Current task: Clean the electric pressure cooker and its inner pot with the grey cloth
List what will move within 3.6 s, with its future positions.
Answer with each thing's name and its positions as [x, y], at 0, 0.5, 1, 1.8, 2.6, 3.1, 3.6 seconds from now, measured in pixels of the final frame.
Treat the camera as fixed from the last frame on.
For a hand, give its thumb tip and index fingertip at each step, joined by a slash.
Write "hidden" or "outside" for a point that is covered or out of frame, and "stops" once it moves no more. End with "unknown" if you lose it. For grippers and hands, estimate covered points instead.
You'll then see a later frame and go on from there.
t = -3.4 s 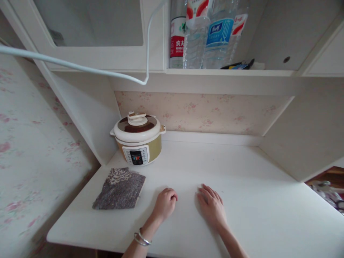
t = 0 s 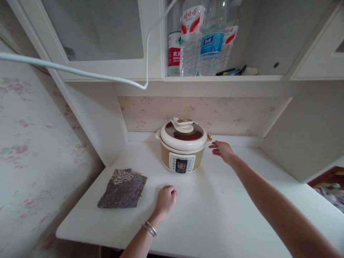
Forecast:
left hand: [172, 193]/[177, 197] [181, 169]/[164, 153] [185, 167]/[166, 152] [175, 172]/[168, 162] [164, 197]/[165, 191] stops
right hand: [214, 143]/[212, 144] [217, 162]/[213, 161] [203, 162]/[202, 167] [176, 119]/[186, 117] [178, 119]/[185, 118] [176, 119]/[183, 117] [178, 114]/[185, 114]

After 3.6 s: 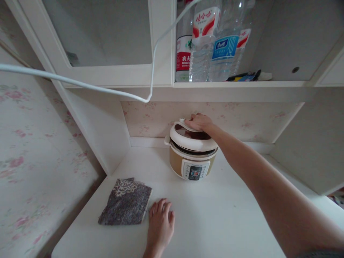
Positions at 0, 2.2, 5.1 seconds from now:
cream and brown cooker lid: [193, 136] [241, 164] [248, 169]
right hand: [185, 121]/[191, 120] [245, 168]/[243, 167] [115, 242]/[120, 211]

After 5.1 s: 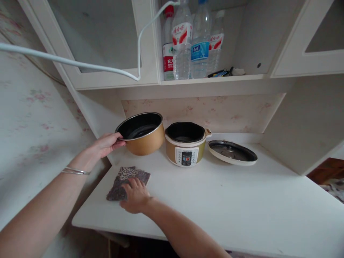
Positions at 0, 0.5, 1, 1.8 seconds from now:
gold and black inner pot: hidden [137, 157] [147, 163] [149, 166]
grey patterned cloth: [127, 183] [159, 189] [188, 183] [152, 145]
right hand: [121, 206]/[123, 186] [165, 196]/[159, 189] [196, 194]/[193, 185] [152, 146]/[153, 138]

